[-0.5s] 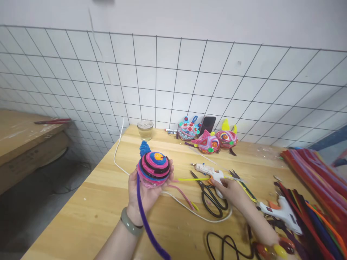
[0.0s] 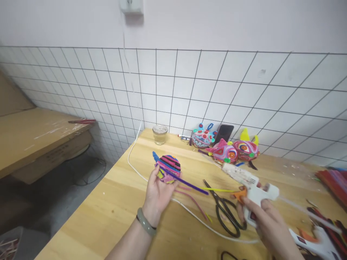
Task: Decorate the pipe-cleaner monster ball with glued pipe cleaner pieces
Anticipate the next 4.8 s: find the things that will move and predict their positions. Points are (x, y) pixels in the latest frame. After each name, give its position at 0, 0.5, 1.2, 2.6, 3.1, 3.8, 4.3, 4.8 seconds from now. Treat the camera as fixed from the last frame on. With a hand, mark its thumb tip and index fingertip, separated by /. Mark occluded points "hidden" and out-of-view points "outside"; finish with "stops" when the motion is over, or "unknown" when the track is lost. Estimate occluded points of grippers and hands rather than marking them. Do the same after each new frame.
striped pipe-cleaner monster ball with blue ears: (169, 169) (172, 174) (172, 175) (172, 175) (172, 175) (165, 170) (164, 168) (176, 175)
purple pipe cleaner: (185, 183) (194, 174) (202, 181) hidden (198, 182) (186, 171) (190, 173) (189, 181)
white glue gun with blue stand: (252, 188) (217, 205) (207, 198) hidden hidden (227, 193) (203, 199) (199, 183)
left hand: (160, 165)/(164, 162) (167, 168)/(169, 167) (172, 169)/(168, 168) (173, 169)/(169, 168) (172, 169)/(169, 168) (164, 165)/(162, 164) (162, 164)/(160, 162) (176, 171)/(169, 167)
right hand: (240, 196)/(247, 215) (208, 224)/(206, 208) (203, 215)/(201, 195) unknown

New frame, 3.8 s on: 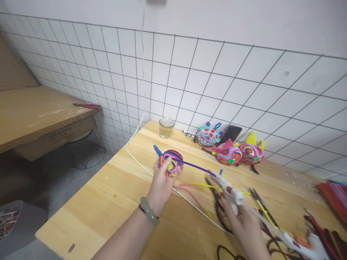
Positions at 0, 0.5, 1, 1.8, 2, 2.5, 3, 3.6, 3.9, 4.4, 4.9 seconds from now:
striped pipe-cleaner monster ball with blue ears: (172, 162) (172, 160) (183, 169) (181, 169) (181, 169) (182, 170) stops
purple pipe cleaner: (193, 165) (197, 168) (197, 176) (189, 173) (189, 172) (188, 173) (189, 173) (192, 175) (189, 179) (192, 176) (191, 180)
white glue gun with blue stand: (230, 192) (204, 195) (206, 179) stops
left hand: (171, 157)/(168, 156) (170, 156)/(168, 154) (184, 165)/(176, 160) (181, 164)/(175, 163) (181, 165)/(175, 165) (178, 163)/(179, 165) (175, 161)/(182, 163) (179, 162)/(182, 164) (181, 162)/(181, 165) (182, 162)/(181, 166) (187, 169)/(179, 162)
right hand: (225, 201)/(223, 199) (214, 206)/(208, 191) (205, 189)/(201, 179) (191, 185)/(184, 176) (191, 185)/(184, 176) (192, 186)/(185, 177) (194, 186)/(187, 178) (197, 188)/(190, 179) (194, 190)/(187, 181) (198, 187)/(189, 177) (197, 191)/(189, 181)

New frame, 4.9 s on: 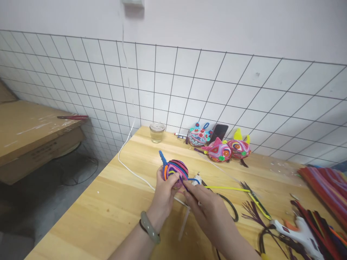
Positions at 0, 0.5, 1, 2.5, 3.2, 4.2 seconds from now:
striped pipe-cleaner monster ball with blue ears: (176, 174) (169, 168) (160, 163) (177, 175) (193, 192) (201, 213)
purple pipe cleaner: (183, 183) (184, 189) (176, 181) (188, 204) (201, 224) (178, 235)
large black scissors: (228, 204) (228, 204) (228, 204) (247, 223) (224, 198) (230, 205)
left hand: (179, 172)/(171, 166) (170, 165)/(163, 162) (161, 161)/(156, 159) (166, 160)/(182, 168) (185, 173)/(201, 187) (194, 184)/(206, 204)
right hand: (189, 193)/(181, 184) (218, 218)/(212, 210) (220, 215)/(215, 212) (252, 239)/(238, 213) (232, 208)/(220, 189) (257, 219)/(227, 201)

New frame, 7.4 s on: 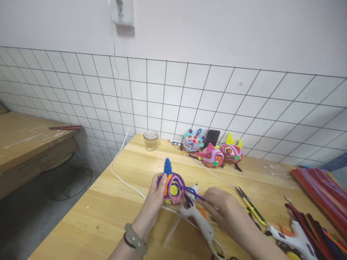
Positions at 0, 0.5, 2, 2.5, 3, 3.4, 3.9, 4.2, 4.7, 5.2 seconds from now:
striped pipe-cleaner monster ball with blue ears: (173, 188) (182, 197) (179, 195) (180, 198) (178, 194) (177, 191) (186, 183) (197, 176) (215, 168) (195, 154)
purple pipe cleaner: (196, 194) (215, 192) stops
large black scissors: (238, 227) (246, 230) stops
right hand: (200, 199)/(203, 208) (198, 203)/(184, 193) (188, 195)/(185, 188) (188, 190)/(190, 183) (196, 186)/(197, 195) (182, 193)/(182, 177) (197, 182)/(191, 178) (209, 177)/(196, 180) (229, 171)/(218, 170) (209, 155)/(201, 150)

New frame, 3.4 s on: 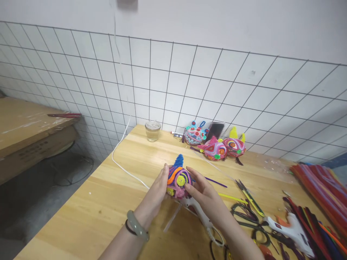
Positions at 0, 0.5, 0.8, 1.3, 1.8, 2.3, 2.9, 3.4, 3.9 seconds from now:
striped pipe-cleaner monster ball with blue ears: (179, 181) (189, 173) (201, 168) (220, 160) (201, 145) (175, 148) (169, 155) (169, 158) (166, 160)
right hand: (186, 183)/(185, 168) (201, 173)/(194, 169) (213, 169)/(199, 171) (234, 164)/(223, 162) (216, 146)/(208, 141) (189, 149)/(183, 147) (182, 158)/(181, 149) (178, 168)/(181, 156) (177, 167)/(178, 154)

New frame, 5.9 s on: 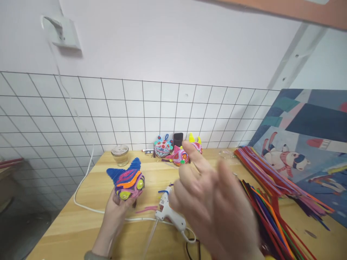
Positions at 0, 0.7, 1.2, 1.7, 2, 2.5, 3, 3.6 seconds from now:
striped pipe-cleaner monster ball with blue ears: (129, 185) (123, 195) (113, 191) (117, 188) (123, 187) (133, 186) (128, 186) (132, 186)
left hand: (136, 195)/(129, 180) (103, 200)/(135, 189) (98, 195)/(127, 186) (101, 193)/(129, 183) (115, 193)/(130, 183) (136, 194)/(138, 181) (131, 191)/(129, 181) (134, 193)/(133, 184)
right hand: (218, 158)/(186, 148) (147, 179)/(140, 205) (144, 184)/(147, 190) (134, 199)/(138, 208) (150, 180)/(161, 188) (142, 196)/(141, 194) (178, 174)/(178, 170) (180, 184)/(181, 189)

